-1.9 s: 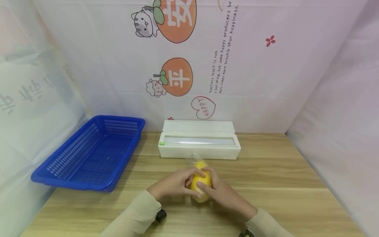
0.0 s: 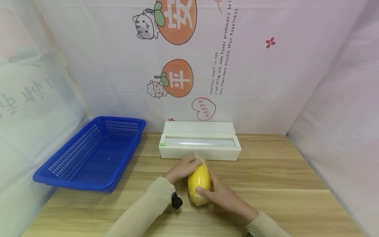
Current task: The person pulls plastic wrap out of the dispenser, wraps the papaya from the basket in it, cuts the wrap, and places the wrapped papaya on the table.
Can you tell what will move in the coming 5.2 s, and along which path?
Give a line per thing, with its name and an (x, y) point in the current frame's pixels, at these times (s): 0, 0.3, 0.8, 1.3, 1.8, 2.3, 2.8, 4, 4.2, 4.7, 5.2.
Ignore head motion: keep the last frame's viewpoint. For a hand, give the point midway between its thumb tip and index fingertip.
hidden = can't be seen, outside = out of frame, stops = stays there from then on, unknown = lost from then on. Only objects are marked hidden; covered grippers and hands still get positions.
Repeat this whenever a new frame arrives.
left hand: (206, 164) (205, 161) (207, 162) (206, 169) (206, 170) (205, 172) (204, 173) (204, 171) (204, 171) (203, 171) (203, 175)

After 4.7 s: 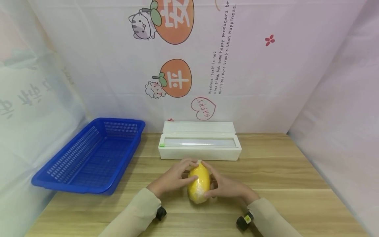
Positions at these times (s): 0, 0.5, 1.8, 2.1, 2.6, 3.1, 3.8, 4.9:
yellow papaya in plastic wrap: (199, 182) (197, 181) (200, 177) stops
left hand: (202, 172) (202, 176) (201, 172) (199, 171) (198, 173) (198, 174) (199, 177) (194, 169)
right hand: (207, 177) (210, 172) (210, 173) (213, 171) (213, 170) (211, 167) (208, 168) (211, 166)

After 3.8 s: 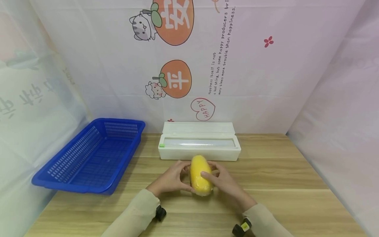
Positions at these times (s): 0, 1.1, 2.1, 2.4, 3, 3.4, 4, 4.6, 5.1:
left hand: (199, 177) (193, 169) (200, 170) (199, 170) (195, 172) (194, 175) (196, 176) stops
right hand: (207, 168) (211, 166) (214, 167) (213, 166) (209, 168) (207, 167) (209, 166) (212, 165) (218, 164)

